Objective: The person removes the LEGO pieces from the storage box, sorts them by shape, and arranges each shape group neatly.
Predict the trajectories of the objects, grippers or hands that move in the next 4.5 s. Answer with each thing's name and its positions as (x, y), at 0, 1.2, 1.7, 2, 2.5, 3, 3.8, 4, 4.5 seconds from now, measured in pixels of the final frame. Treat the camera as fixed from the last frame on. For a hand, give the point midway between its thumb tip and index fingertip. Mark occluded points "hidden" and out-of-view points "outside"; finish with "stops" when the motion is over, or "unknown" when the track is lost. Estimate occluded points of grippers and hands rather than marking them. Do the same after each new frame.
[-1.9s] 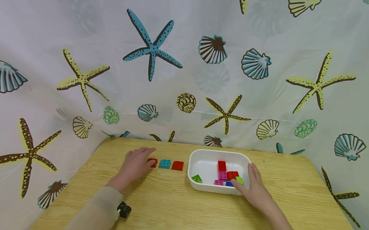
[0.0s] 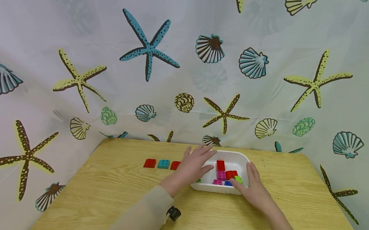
red sloped LEGO brick: (221, 165) (221, 165) (221, 167) (220, 166) (220, 165) (215, 159) (207, 157) (206, 157) (203, 156)
left hand: (202, 155) (208, 158) (208, 158) (207, 158) (205, 159) (202, 155) (196, 154) (195, 154) (193, 152)

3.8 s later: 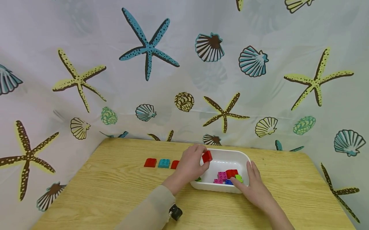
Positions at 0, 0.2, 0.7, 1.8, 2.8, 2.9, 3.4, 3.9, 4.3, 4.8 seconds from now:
red sloped LEGO brick: (207, 156) (206, 156) (204, 156) (170, 155) (138, 156) (138, 157) (138, 161) stops
left hand: (196, 153) (196, 153) (193, 151) (164, 151) (135, 152) (134, 153) (134, 156) (133, 156) (133, 151) (139, 148)

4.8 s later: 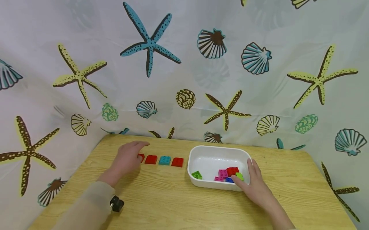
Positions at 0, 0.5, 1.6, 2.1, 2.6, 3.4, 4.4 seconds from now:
left hand: (140, 145) (160, 143) (206, 154) (217, 157) (219, 161) stops

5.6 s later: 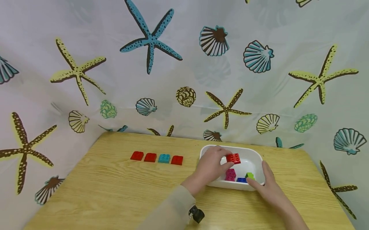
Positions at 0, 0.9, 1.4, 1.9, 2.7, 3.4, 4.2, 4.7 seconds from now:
red sloped LEGO brick: (233, 158) (196, 147) (191, 152) (193, 159) stops
left hand: (217, 154) (184, 144) (180, 149) (182, 154) (181, 156) (181, 155) (196, 150) (205, 156)

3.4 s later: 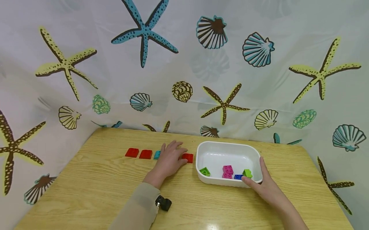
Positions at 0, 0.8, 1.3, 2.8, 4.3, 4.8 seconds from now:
lime green square LEGO brick: (205, 172) (205, 172) (205, 172) (205, 172) (212, 163) (213, 163)
left hand: (178, 152) (192, 147) (202, 153) (204, 153) (207, 154) (206, 159)

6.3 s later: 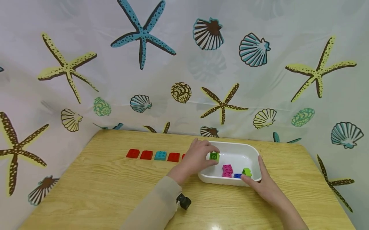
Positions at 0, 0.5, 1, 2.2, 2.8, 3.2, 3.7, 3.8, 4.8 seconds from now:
lime green square LEGO brick: (214, 156) (206, 151) (189, 151) (188, 171) (187, 171) (187, 171) (188, 172) (188, 172) hidden
left hand: (205, 154) (195, 149) (180, 148) (177, 167) (177, 167) (177, 167) (179, 158) (181, 156) (211, 152)

